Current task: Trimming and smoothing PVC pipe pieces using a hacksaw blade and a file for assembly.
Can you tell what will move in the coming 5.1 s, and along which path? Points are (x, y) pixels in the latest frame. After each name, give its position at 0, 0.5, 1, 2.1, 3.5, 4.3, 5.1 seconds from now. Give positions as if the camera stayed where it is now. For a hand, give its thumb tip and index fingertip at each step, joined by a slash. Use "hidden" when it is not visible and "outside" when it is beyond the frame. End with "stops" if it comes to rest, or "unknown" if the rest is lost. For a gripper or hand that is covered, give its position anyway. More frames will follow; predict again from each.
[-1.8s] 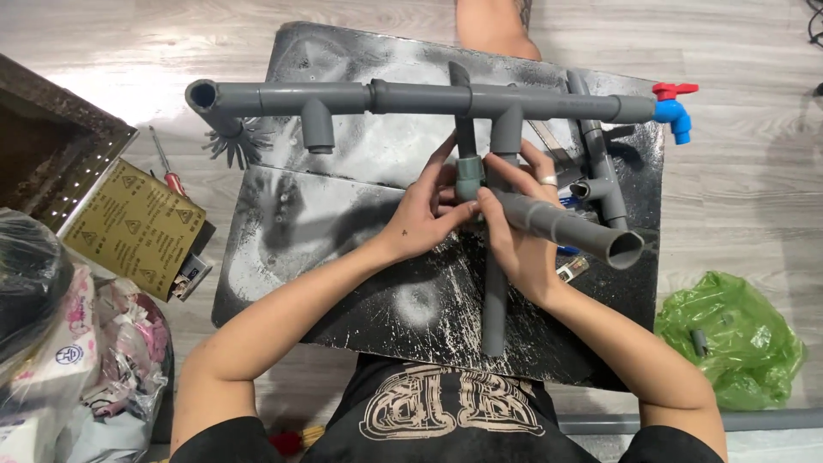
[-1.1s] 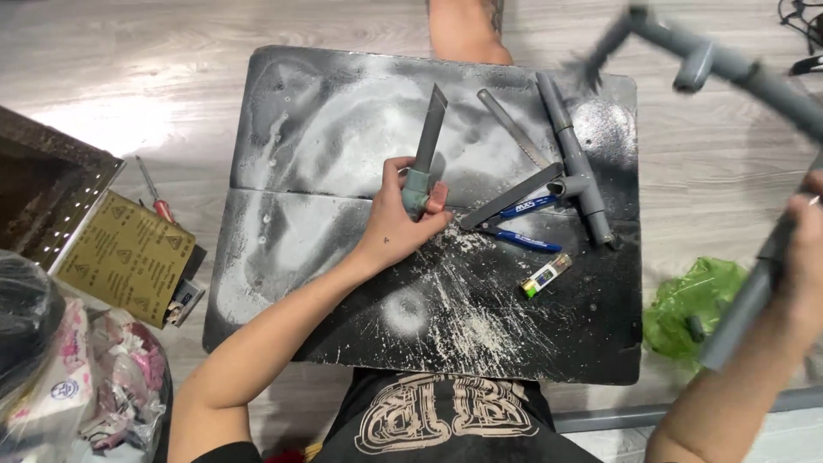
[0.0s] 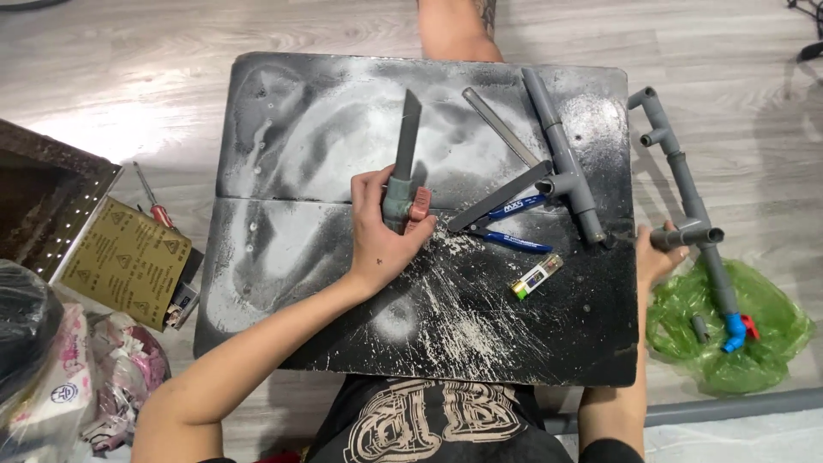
short bevelled PVC pipe with red-handled valve: (404, 159) (415, 158) (414, 159) (423, 179) (427, 186) (423, 177) (413, 173)
grey PVC pipe with tee fitting: (563, 154) (563, 154) (582, 104) (340, 112) stops
blue-handled cutting pliers: (504, 224) (504, 224) (504, 224) (495, 226) (468, 171) (504, 174) (506, 189)
dark flat file: (499, 197) (499, 197) (499, 197) (478, 213) (409, 153) stops
left hand: (431, 217)/(397, 170) (408, 201)/(403, 165) (400, 202)/(388, 167) (406, 207)/(402, 150) (410, 211)/(404, 169) (417, 213)/(404, 166) (402, 201)/(405, 176)
right hand: (643, 233)/(671, 227) (721, 241)/(722, 228) (594, 160)/(600, 118) (507, 245)/(500, 201) (477, 212)/(497, 193) (528, 199)/(514, 158) (531, 224)/(499, 179)

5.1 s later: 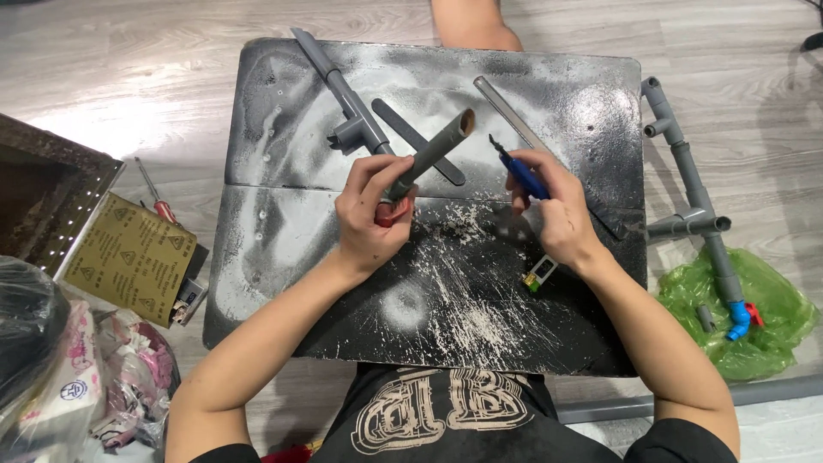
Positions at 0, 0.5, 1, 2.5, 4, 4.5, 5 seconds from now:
short bevelled PVC pipe with red-handled valve: (422, 159) (421, 160) (426, 158) (438, 190) stops
blue-handled cutting pliers: (519, 171) (519, 171) (520, 172) (508, 184) (510, 183) (508, 196) (504, 194)
left hand: (411, 188)/(414, 162) (398, 186)/(424, 162) (401, 176)/(427, 158) (419, 212)/(444, 171) (428, 199)/(429, 157) (433, 204)/(434, 166) (437, 201)/(437, 172)
right hand: (539, 210)/(506, 166) (536, 208)/(504, 159) (540, 220)/(501, 163) (496, 192)/(505, 163) (498, 193)/(507, 162) (494, 203)/(504, 169) (492, 198)/(507, 167)

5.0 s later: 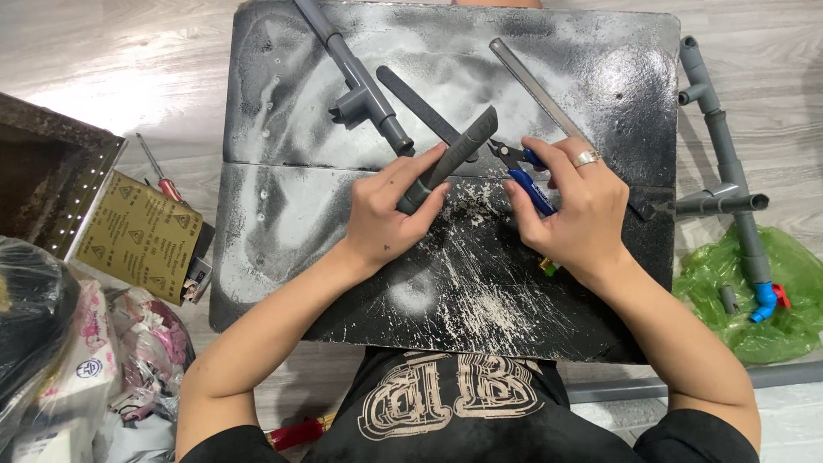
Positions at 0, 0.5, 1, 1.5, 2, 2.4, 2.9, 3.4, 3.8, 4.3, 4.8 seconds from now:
short bevelled PVC pipe with red-handled valve: (446, 163) (446, 153) (457, 168) (457, 151) (476, 124) (475, 130) (474, 128) (471, 127) (475, 140) (466, 126) (474, 130)
blue-handled cutting pliers: (522, 172) (509, 185) (512, 172) stops
hacksaw blade with black handle: (556, 112) (556, 112) (564, 121) (584, 112) (518, 128) (518, 138) (516, 136) (504, 129) (487, 113) (513, 134) (489, 113)
green and white lighter: (549, 266) (549, 266) (549, 266) (549, 266) (549, 266) (549, 266) (549, 266) (549, 266) (549, 266) (549, 266) (545, 242)
left hand: (448, 181)/(448, 148) (429, 166)/(438, 148) (405, 157)/(450, 166) (437, 168)/(448, 146) (456, 151)/(462, 116) (462, 149)/(454, 122) (452, 151)/(447, 126) (456, 149)/(445, 124) (464, 154)/(451, 138) (457, 143)/(438, 131) (458, 149)/(443, 135)
right hand: (509, 178)/(526, 143) (523, 191)/(536, 154) (624, 197)/(629, 167) (630, 174)/(642, 163) (569, 198)/(579, 199) (569, 209)/(585, 219) (562, 195)/(581, 208) (558, 191)/(574, 202) (555, 186)/(567, 197) (581, 200)/(594, 213) (552, 181)/(557, 181)

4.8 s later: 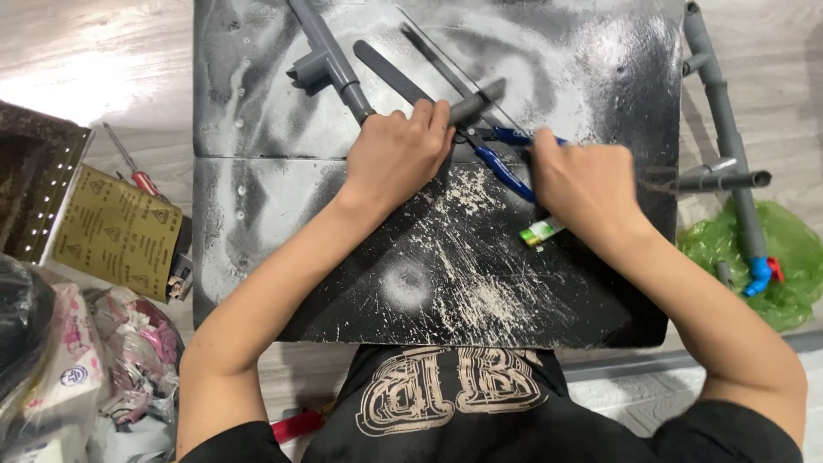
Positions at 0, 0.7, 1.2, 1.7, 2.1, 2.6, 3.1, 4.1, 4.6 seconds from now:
short bevelled PVC pipe with red-handled valve: (463, 111) (459, 94) (462, 96) (464, 108) (460, 106) (469, 117) (461, 156) (461, 128) (461, 119)
hacksaw blade with black handle: (478, 90) (464, 53) (448, 46) (452, 75) (450, 67) (459, 58) (443, 90) (455, 65) (459, 64)
left hand: (446, 132)/(430, 116) (447, 117)/(438, 82) (445, 107)/(433, 90) (444, 116)/(439, 105) (451, 121)/(444, 106) (475, 144)/(470, 122) (484, 168)/(460, 147) (464, 187)/(455, 93) (457, 167)/(460, 99)
right hand: (547, 163)/(552, 162) (539, 142)/(553, 138) (530, 149)/(546, 141) (533, 149)/(549, 131) (531, 147)/(544, 129) (539, 138)/(549, 129) (534, 155)/(531, 141) (533, 152)/(539, 144) (528, 149)/(535, 143)

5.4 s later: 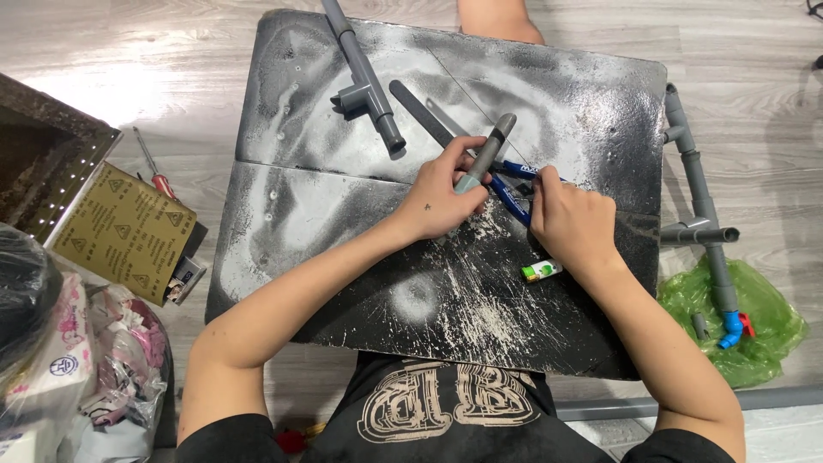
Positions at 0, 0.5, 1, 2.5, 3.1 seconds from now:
left hand: (477, 193)/(485, 142) (477, 192)/(485, 141) (479, 191)/(486, 139) (496, 189)/(493, 137) (502, 187)/(506, 133)
right hand: (538, 189)/(545, 184) (539, 188)/(545, 185) (542, 186)/(548, 182) (566, 187)/(558, 168) (568, 188)/(563, 166)

